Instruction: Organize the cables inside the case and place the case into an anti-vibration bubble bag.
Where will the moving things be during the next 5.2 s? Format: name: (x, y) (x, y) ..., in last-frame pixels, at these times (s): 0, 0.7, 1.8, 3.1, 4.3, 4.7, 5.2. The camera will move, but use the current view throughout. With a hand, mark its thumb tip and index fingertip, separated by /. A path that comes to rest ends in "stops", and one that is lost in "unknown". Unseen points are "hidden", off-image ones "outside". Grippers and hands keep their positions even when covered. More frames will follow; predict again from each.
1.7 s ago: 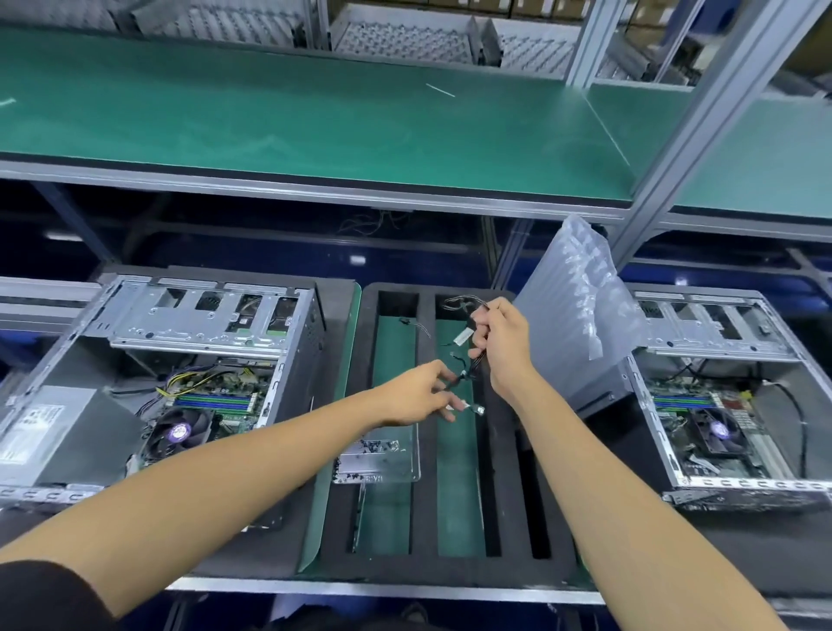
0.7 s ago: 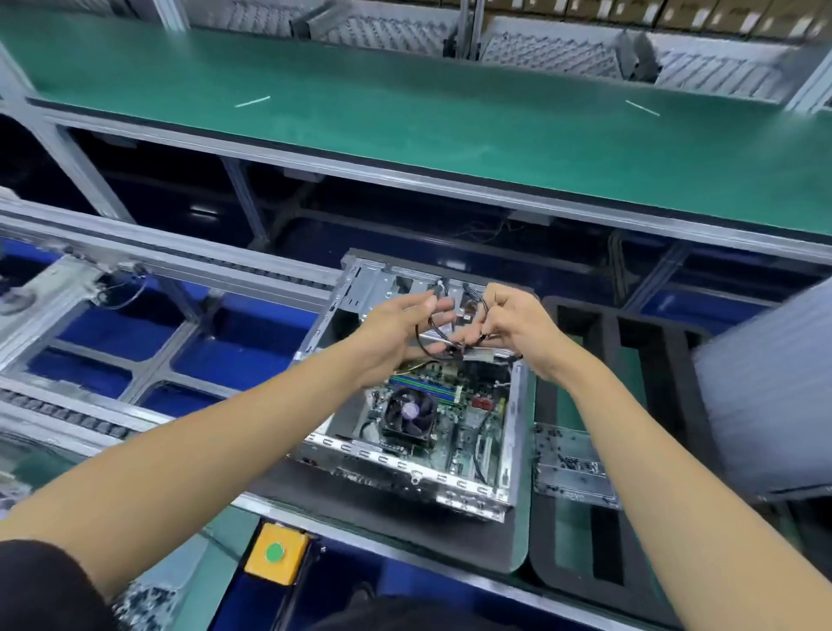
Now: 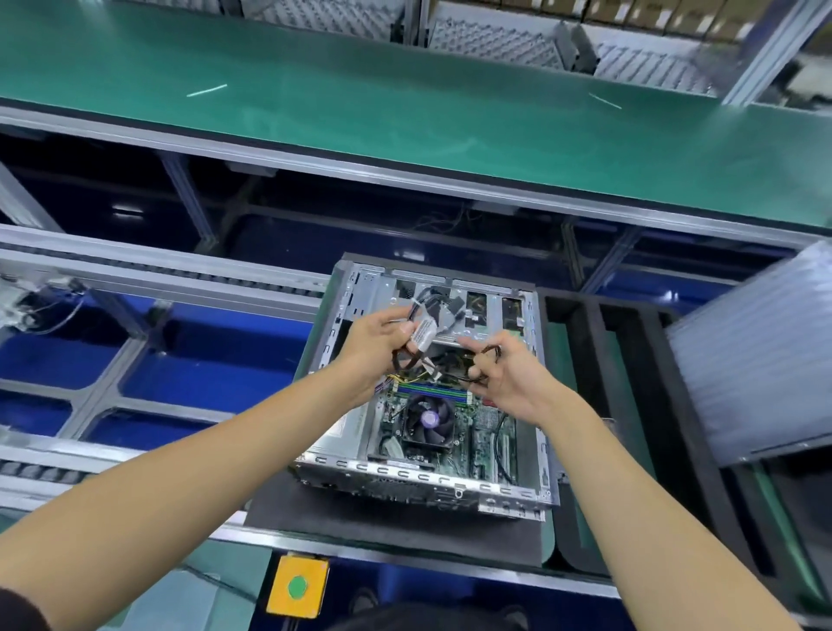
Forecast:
black cable bundle with white tag: (432, 341) (393, 339) (390, 346) (450, 348) (450, 376) (459, 378) (471, 370)
left hand: (408, 328)/(413, 312) (357, 340)/(372, 323) (377, 338)/(387, 330) (409, 313)/(442, 327) (405, 325)/(417, 313) (426, 341)/(435, 340) (487, 385)/(476, 360)
right hand: (482, 342)/(461, 347) (460, 372)/(454, 373) (471, 338)/(446, 349) (486, 349)/(481, 347) (512, 342)/(510, 348) (495, 347)/(500, 355) (489, 343)/(494, 356)

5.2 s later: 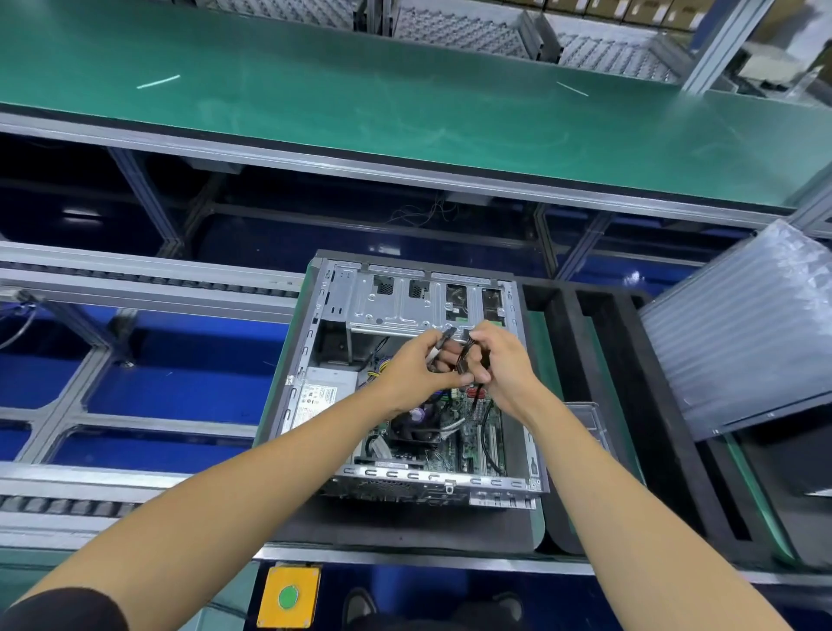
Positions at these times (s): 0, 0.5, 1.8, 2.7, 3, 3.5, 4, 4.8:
black cable bundle with white tag: (455, 364) (443, 399) (462, 379) (457, 373) (457, 382) (476, 384) (483, 377) (484, 375)
left hand: (472, 378)/(460, 354) (393, 349)/(391, 330) (455, 359)/(473, 364) (447, 353)/(462, 353) (452, 361)/(470, 362) (471, 372)/(486, 364) (480, 366)/(459, 363) (482, 363)/(458, 361)
right hand: (472, 335)/(477, 348) (493, 338)/(507, 348) (478, 346)/(474, 356) (480, 348)/(482, 347) (482, 360)/(473, 364) (483, 374)/(471, 369) (486, 365)/(476, 369) (489, 363)/(479, 368)

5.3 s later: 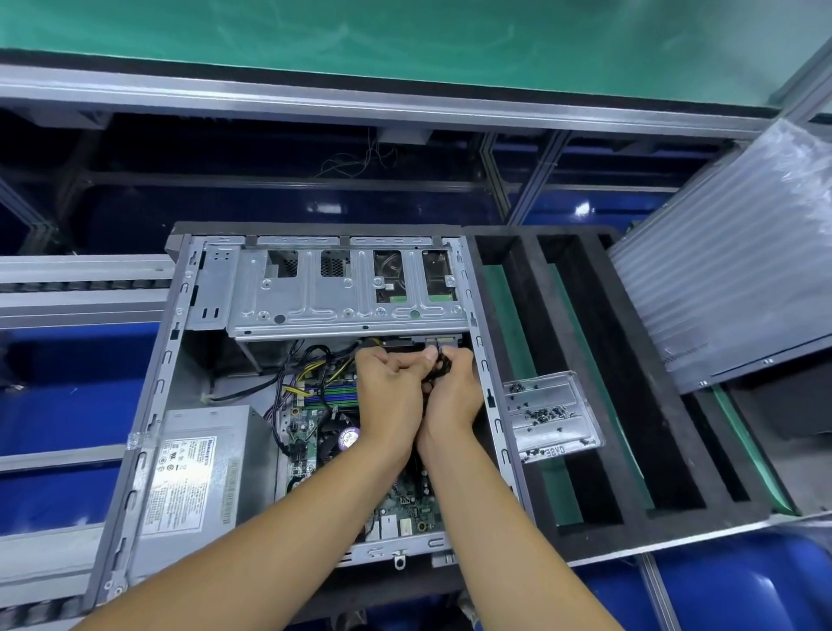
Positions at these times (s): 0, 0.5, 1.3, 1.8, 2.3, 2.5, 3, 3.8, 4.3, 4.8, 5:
black cable bundle with white tag: (438, 368) (435, 368) (436, 364) (431, 369) (431, 371) (427, 367) (414, 381) (410, 381) stops
left hand: (430, 350)/(398, 352) (432, 349)/(399, 350) (431, 350)/(392, 353) (431, 352)/(391, 351) (429, 350)/(389, 352) (419, 348)/(386, 345) (426, 343)/(440, 301) (430, 349)/(441, 315) stops
right hand: (440, 354)/(430, 359) (441, 351)/(427, 353) (436, 342)/(429, 355) (425, 372)/(442, 367) (431, 365)/(444, 371) (428, 365)/(443, 370) (427, 362)/(442, 365) (427, 360)/(439, 363) (430, 362)/(441, 366) (422, 357)/(422, 362) (420, 357)/(421, 361)

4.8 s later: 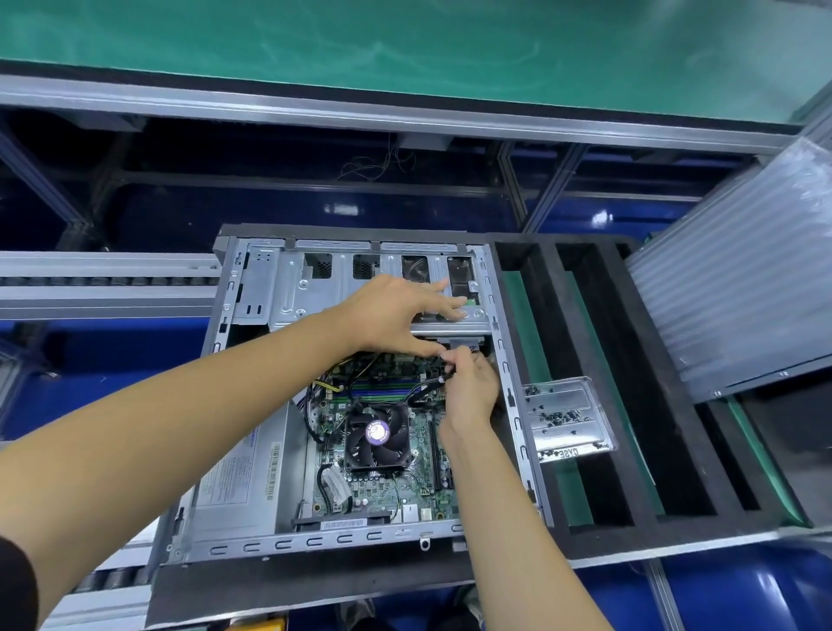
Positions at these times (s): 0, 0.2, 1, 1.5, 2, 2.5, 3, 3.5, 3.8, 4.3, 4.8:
black cable bundle with white tag: (430, 384) (429, 382) (442, 399) (461, 376) (463, 379) (453, 372) (454, 369) stops
left hand: (448, 347)/(464, 314) (446, 346)/(463, 315) (415, 415)/(429, 415) (463, 434)/(470, 388) (470, 467)/(457, 436) (498, 394)/(485, 419) (480, 409)/(474, 419) (465, 385)/(452, 386) (461, 396)/(461, 405) (486, 419)/(465, 408) (487, 418)/(473, 408)
right hand: (445, 358)/(446, 362) (444, 357)/(445, 362) (445, 447)/(434, 440) (468, 339)/(465, 349) (454, 336)/(452, 345) (455, 328)/(452, 344) (459, 324)/(453, 341) stops

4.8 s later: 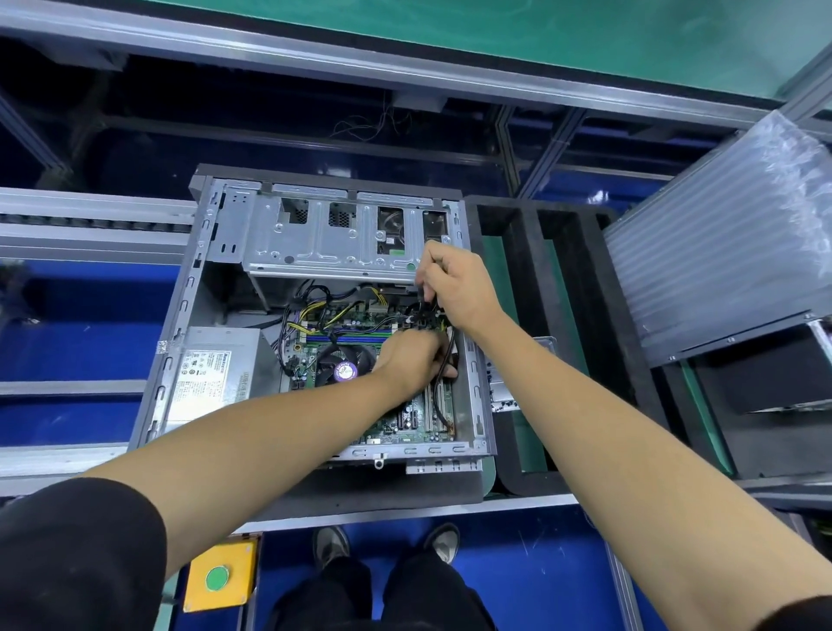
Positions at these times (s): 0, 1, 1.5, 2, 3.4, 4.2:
black cable bundle with white tag: (426, 316) (425, 318) (425, 315) (424, 315) (339, 312) (290, 307)
left hand: (452, 367)/(440, 358) (450, 383)/(430, 371) (457, 377)/(431, 365) (455, 388)/(431, 368) (281, 423)/(275, 406) (276, 266)/(277, 262)
right hand: (431, 272)/(421, 285) (431, 274)/(424, 286) (431, 274)/(426, 286) (429, 274)/(423, 288) (421, 280)/(408, 289) (375, 362)/(369, 364)

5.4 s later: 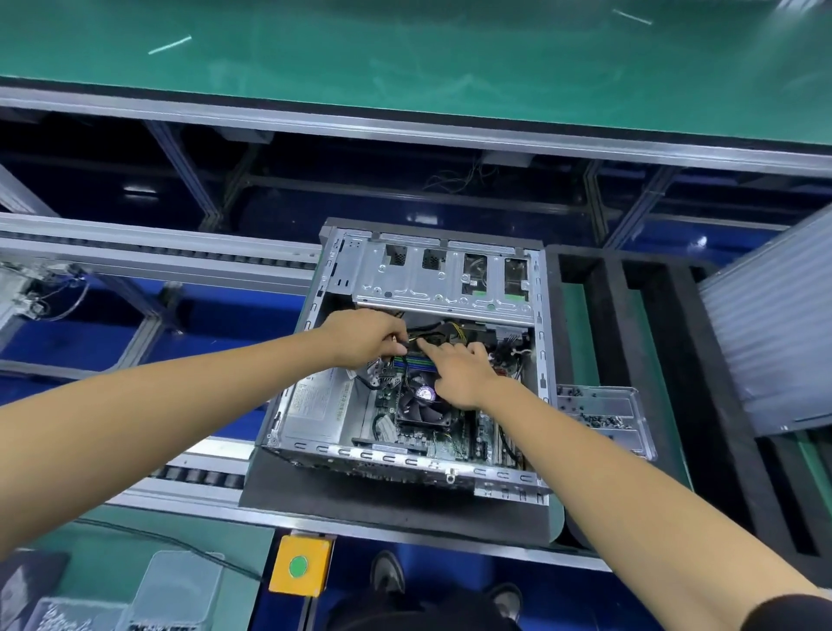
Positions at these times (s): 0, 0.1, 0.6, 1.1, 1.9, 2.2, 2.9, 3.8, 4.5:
black cable bundle with white tag: (416, 334) (416, 335) (434, 333) (433, 336) (434, 336) (442, 338) (439, 337) (444, 338) (433, 334)
left hand: (404, 346)/(402, 343) (405, 348)/(402, 345) (430, 350)/(419, 351) (411, 340)/(411, 347) (410, 339)/(409, 348) (407, 328)/(417, 336) (420, 337)/(416, 334) (409, 338)/(415, 344) (408, 331)/(413, 335)
right hand: (438, 380)/(422, 335) (438, 380)/(422, 335) (446, 368)/(421, 335) (421, 382)/(422, 358) stops

